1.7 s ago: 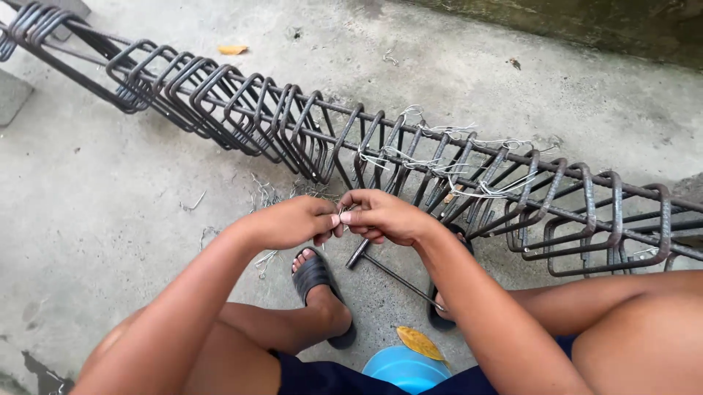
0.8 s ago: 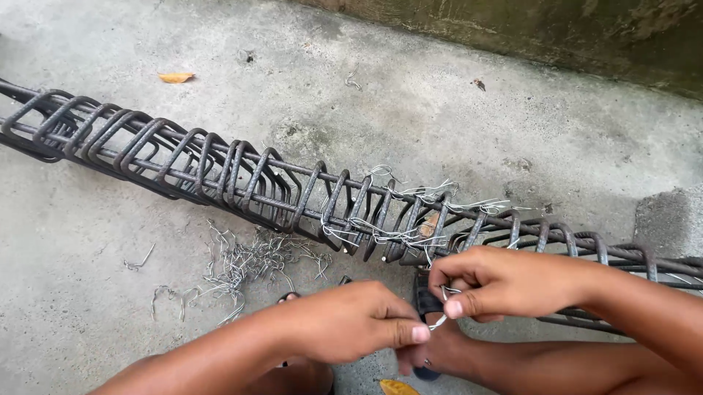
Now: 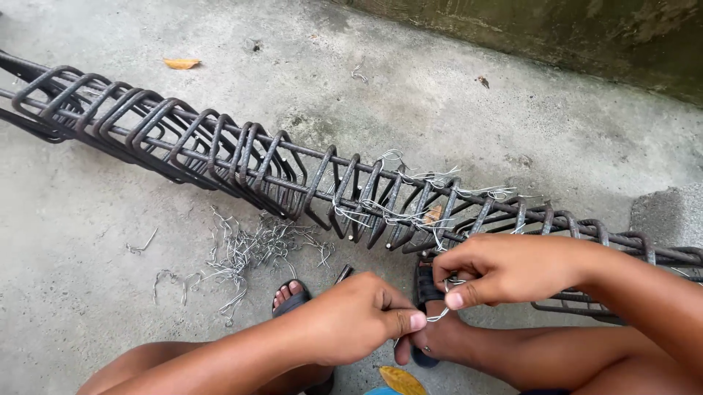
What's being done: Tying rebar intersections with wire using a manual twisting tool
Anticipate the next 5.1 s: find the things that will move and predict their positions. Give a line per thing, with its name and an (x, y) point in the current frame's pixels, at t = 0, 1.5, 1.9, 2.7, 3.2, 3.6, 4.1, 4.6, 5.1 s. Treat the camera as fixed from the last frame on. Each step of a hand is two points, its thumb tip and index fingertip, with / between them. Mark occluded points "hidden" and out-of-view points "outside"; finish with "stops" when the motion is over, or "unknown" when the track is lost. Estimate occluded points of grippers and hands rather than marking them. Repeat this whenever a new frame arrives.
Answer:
short piece of silver tie wire: (442, 314) (283, 115) (330, 131) (333, 140) (327, 139) (338, 130) (339, 139) (344, 137) (345, 141)
left hand: (415, 318)/(414, 348) (288, 123)/(290, 135) (329, 120)/(322, 124) (330, 129)/(335, 133) (327, 119)/(339, 128) (334, 120)/(341, 127) (336, 122)/(340, 126) (338, 121)/(346, 125) (339, 128)/(342, 126)
right hand: (451, 300)/(457, 300) (500, 141)/(471, 161) (490, 168)/(474, 182) (494, 171)/(483, 181) (496, 149)/(484, 156) (478, 142)/(476, 145) (435, 151)/(440, 147) (370, 176)/(377, 166) (373, 170)/(377, 168)

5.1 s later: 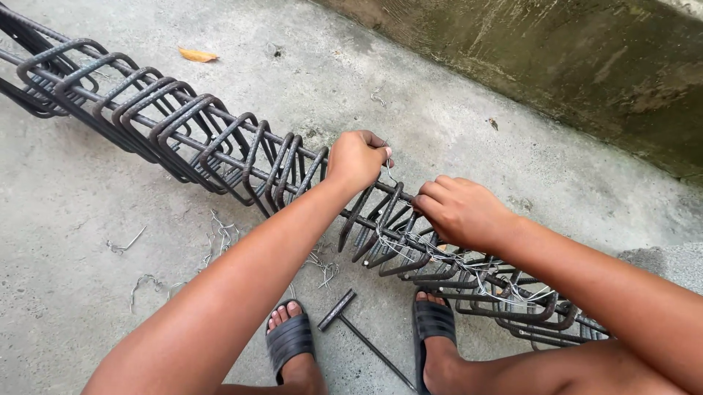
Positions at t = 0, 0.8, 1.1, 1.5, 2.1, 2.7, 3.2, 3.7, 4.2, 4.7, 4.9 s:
T-handled metal wire twisting hook: (367, 342) (367, 342) (367, 342) (367, 342) (367, 342) (367, 342) (370, 332) (385, 342) (553, 376) (699, 217) (677, 206)
short piece of silver tie wire: (389, 170) (409, 190) hidden hidden hidden (421, 187) (421, 187) (421, 187) hidden hidden hidden
left hand: (385, 156)/(385, 154) (405, 181)/(406, 177) (413, 198)/(415, 195) (431, 199)/(427, 198) (398, 239)/(372, 234) (331, 302)/(320, 298) (340, 307)/(331, 301) (374, 312)/(373, 310) (463, 364)/(458, 334) outside (635, 190)/(650, 155)
right hand: (421, 206)/(424, 204) (419, 188)/(427, 185) (417, 183)/(422, 181) (405, 176)/(399, 179) (523, 109)/(509, 116) (580, 112)/(560, 123) (575, 133)/(566, 141) (577, 147)/(571, 154) (563, 144)/(543, 153) (695, 216)/(633, 150) outside

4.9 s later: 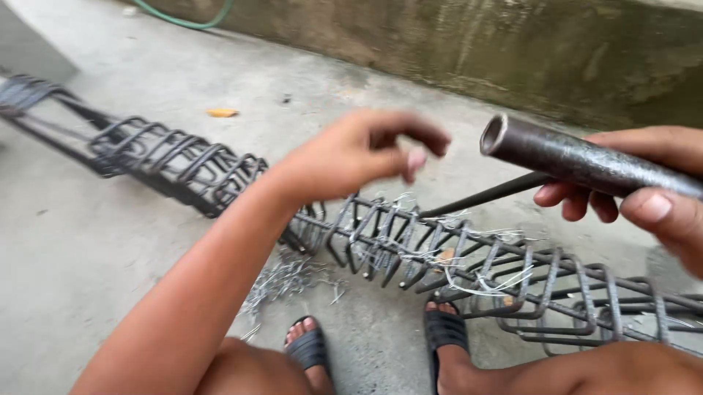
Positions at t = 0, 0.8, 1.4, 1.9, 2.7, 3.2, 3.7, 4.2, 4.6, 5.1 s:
T-handled metal wire twisting hook: (533, 179) (456, 225) (460, 234) (447, 225) (485, 166) (495, 130) (479, 138) (482, 148) (469, 161) (497, 147)
left hand: (430, 165)/(460, 142) (408, 220)/(430, 216) (412, 229)/(419, 224) (417, 220)/(420, 214) (440, 187)/(439, 181) (453, 160)/(449, 163) (425, 166)/(406, 162) (372, 216)/(360, 221) (375, 218)/(361, 230) (369, 215)/(360, 234)
right hand: (631, 205)/(565, 146) (514, 274)/(489, 224) (502, 291)/(471, 237) (503, 280)/(473, 233) (536, 163)/(537, 145) (538, 125)/(552, 82) (513, 109)/(532, 102) (529, 113)/(542, 115) (495, 140)/(530, 124) (549, 111)/(551, 116)

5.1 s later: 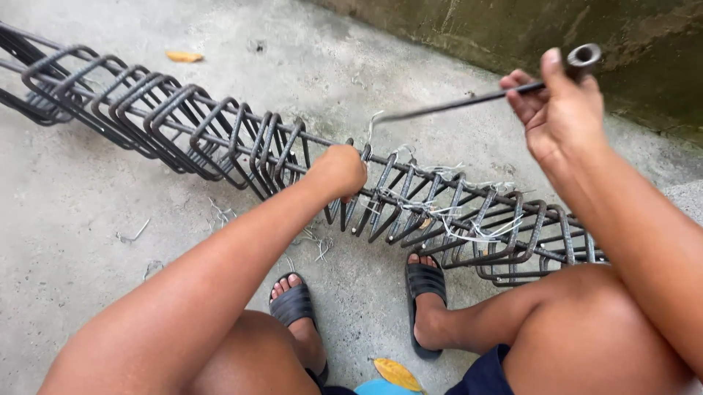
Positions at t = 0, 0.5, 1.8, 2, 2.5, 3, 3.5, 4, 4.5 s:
T-handled metal wire twisting hook: (494, 95) (508, 94) (516, 104) (516, 103) (519, 108) (476, 123) (451, 153) (467, 143) (479, 118)
left hand: (357, 168)/(347, 188) (368, 129)/(349, 139) (383, 164)/(365, 149) (391, 159)/(363, 150) (374, 127)/(350, 147) (362, 118)/(346, 142) (361, 114)/(347, 142) (360, 116)/(343, 137) (365, 126)/(351, 140)
right hand: (554, 54)/(552, 62) (577, 55)/(580, 61) (581, 59)/(583, 62) (584, 59)/(585, 60) (590, 58)/(601, 60) (514, 105)/(556, 93) (462, 163)/(509, 126) (487, 147)/(527, 138) (507, 115)/(520, 78)

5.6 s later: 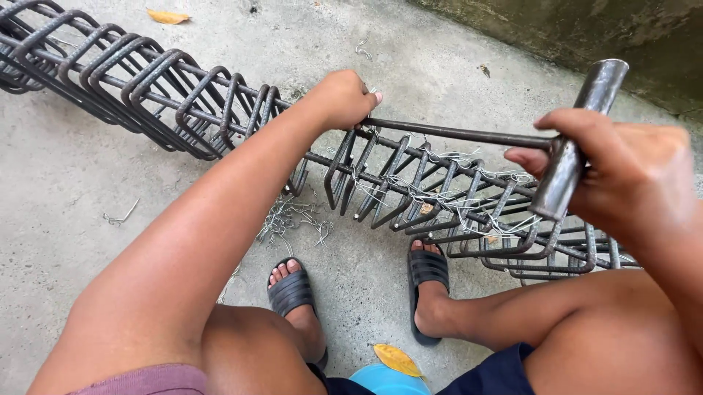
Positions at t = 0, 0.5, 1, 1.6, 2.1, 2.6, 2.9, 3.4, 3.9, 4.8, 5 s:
T-handled metal wire twisting hook: (500, 138) (504, 128) (503, 107) (500, 41) (515, 88) (488, 63) (462, 44) (422, 30) (389, 19) (178, 17) (153, 112)
short piece of silver tie wire: (368, 126) (368, 130) (370, 129) (380, 130) (380, 123) (382, 136) (384, 141) (390, 132) (378, 130) stops
left hand: (377, 96)/(359, 120) (376, 102)/(359, 119) (382, 102)/(369, 117) (380, 101)/(366, 119) (382, 101)/(366, 120) (383, 106)/(366, 124) (382, 106)/(367, 125) (375, 108)/(361, 125) (363, 140)/(349, 145) (360, 187)/(352, 186) (356, 236)/(353, 233)
right hand: (521, 150)/(554, 126) (540, 145)/(572, 142) (548, 96)/(544, 87) outside (573, 57)/(583, 58) (528, 24)/(535, 25) outside/(491, 5) unknown

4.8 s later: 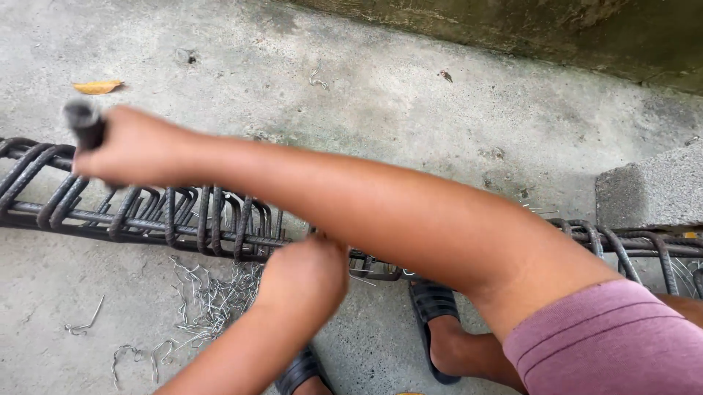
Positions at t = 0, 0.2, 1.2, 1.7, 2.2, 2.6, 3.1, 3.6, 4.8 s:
T-handled metal wire twisting hook: (88, 126) (74, 257) (359, 302) (311, 370) (432, 80) (591, 164) (486, 199) (499, 220) (416, 203)
short piece of silver tie wire: (344, 183) (344, 190) (351, 191) (350, 205) (346, 219) stops
left hand: (337, 256)/(328, 254) (342, 302)/(338, 297) unknown
right hand: (90, 163)/(101, 165) (90, 297)/(107, 299) outside outside outside/(342, 12) (480, 216)/(486, 203) (506, 211)/(530, 215) (535, 231)/(559, 225) (428, 214)/(426, 210)

